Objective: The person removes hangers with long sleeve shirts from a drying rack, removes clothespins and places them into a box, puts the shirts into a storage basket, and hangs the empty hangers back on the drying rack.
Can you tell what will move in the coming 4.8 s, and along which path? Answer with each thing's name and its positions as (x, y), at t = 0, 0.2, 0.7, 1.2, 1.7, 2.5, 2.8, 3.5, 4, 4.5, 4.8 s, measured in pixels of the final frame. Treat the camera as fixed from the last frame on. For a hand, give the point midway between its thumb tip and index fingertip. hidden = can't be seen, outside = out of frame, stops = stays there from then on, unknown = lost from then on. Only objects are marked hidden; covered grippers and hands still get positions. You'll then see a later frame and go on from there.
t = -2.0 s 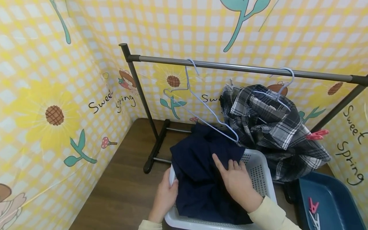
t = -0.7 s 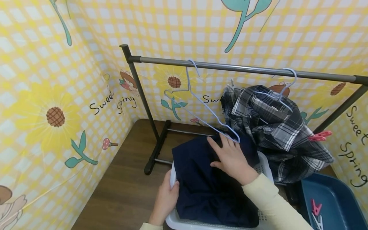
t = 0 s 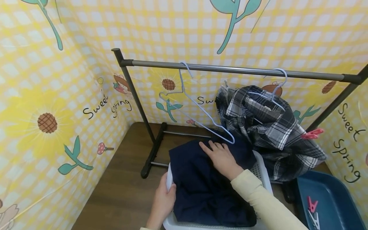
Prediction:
navy blue shirt: (208, 182) (209, 182) (209, 182) (208, 191) (216, 186) (212, 187) (212, 189) (211, 189) (215, 187) stops
light blue hanger: (194, 109) (194, 109) (194, 109) (194, 109) (194, 109) (194, 109) (194, 109) (194, 109) (194, 109) (158, 107) (146, 105)
right hand: (200, 148) (203, 151) (205, 179) (203, 181) (177, 183) (208, 190) (213, 195) (212, 191) (220, 137) (175, 130) (154, 133)

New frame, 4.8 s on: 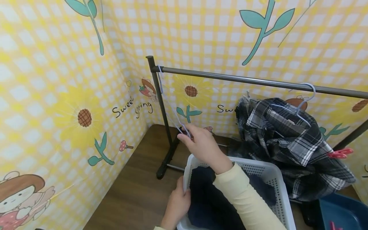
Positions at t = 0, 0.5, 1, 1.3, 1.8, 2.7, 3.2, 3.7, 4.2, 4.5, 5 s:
white perforated storage basket: (236, 199) (235, 199) (235, 199) (235, 198) (235, 195) (234, 191) (238, 190) (237, 190) (241, 195) (240, 203) (240, 203)
light blue hanger: (297, 114) (297, 114) (297, 114) (297, 114) (297, 113) (305, 113) (304, 99) (284, 110) (282, 133) (282, 145) (271, 162)
black and white plaid shirt: (290, 146) (290, 146) (290, 146) (290, 146) (285, 144) (292, 145) (290, 134) (270, 138) (269, 152) (270, 162) (260, 175)
red clothespin: (340, 154) (340, 154) (340, 154) (340, 154) (338, 155) outside outside (350, 140) (342, 163) (344, 172) (335, 184)
gray clothespin: (248, 95) (248, 95) (248, 95) (248, 95) (248, 95) (242, 99) (231, 86) (211, 100) (214, 121) (212, 133) (207, 163)
left hand: (181, 181) (182, 181) (182, 180) (182, 180) (181, 181) (182, 181) (185, 180) (184, 179) (193, 169) (200, 157) (201, 168)
right hand: (177, 135) (196, 136) (332, 129) (335, 149) (327, 159) (359, 155) (361, 141) (333, 143) (327, 164) (328, 174) (319, 186)

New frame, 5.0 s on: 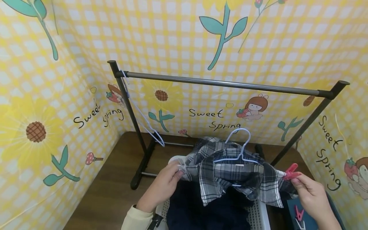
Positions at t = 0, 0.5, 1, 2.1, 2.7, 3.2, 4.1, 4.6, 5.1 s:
light blue hanger: (240, 158) (237, 157) (234, 156) (230, 153) (231, 152) (231, 152) (231, 150) (232, 152) (234, 155)
black and white plaid shirt: (231, 172) (229, 172) (228, 171) (227, 169) (227, 169) (227, 170) (225, 168) (234, 170) (235, 170)
red clothespin: (291, 173) (290, 176) (295, 178) hidden hidden (318, 226) stops
gray clothespin: (181, 166) (176, 159) stops
left hand: (175, 172) (171, 169) (170, 169) (166, 169) (166, 170) (166, 170) (167, 169) stops

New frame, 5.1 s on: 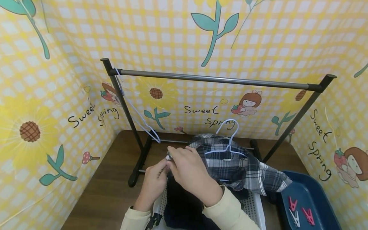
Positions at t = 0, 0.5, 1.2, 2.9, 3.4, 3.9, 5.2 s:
light blue hanger: (228, 150) (227, 151) (227, 137) (222, 148) (223, 148) (224, 149) (223, 145)
black and white plaid shirt: (229, 165) (228, 165) (213, 166) (220, 163) (220, 163) stops
gray clothespin: (169, 157) (169, 157) (208, 149) hidden hidden hidden hidden
left hand: (166, 166) (166, 166) (165, 166) (163, 165) (164, 166) (164, 165) (171, 157)
right hand: (162, 155) (166, 157) (200, 148) unknown

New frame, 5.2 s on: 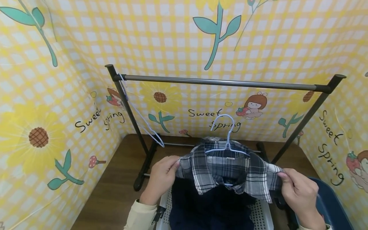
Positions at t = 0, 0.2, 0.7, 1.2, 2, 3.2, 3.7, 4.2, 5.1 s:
light blue hanger: (228, 148) (224, 149) (219, 150) (215, 150) (208, 154) (193, 156) (196, 163) (200, 167) (208, 166)
left hand: (175, 161) (177, 161) (180, 160) (184, 158) (185, 163) (179, 160) (181, 167) (181, 170) (189, 170)
right hand: (272, 172) (271, 172) (268, 171) (264, 170) (255, 174) (269, 167) (271, 168) (266, 170) (262, 178)

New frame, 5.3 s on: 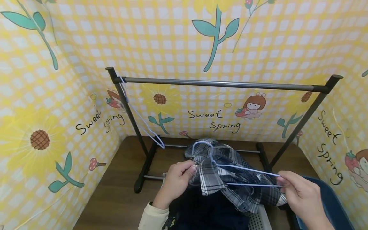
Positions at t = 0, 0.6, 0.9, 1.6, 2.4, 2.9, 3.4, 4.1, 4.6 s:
light blue hanger: (215, 165) (240, 156) (244, 157) (256, 155) (308, 116) (283, 120) (281, 115) stops
black and white plaid shirt: (227, 175) (227, 175) (226, 176) (226, 176) (224, 176) (224, 177) (224, 177) (218, 175) (216, 175)
left hand: (188, 170) (185, 167) (184, 166) (179, 164) (176, 166) (175, 169) (177, 171) (177, 175) (172, 181)
right hand: (270, 175) (297, 174) (303, 175) (318, 174) (345, 171) (325, 163) (299, 169) (234, 190) (237, 189)

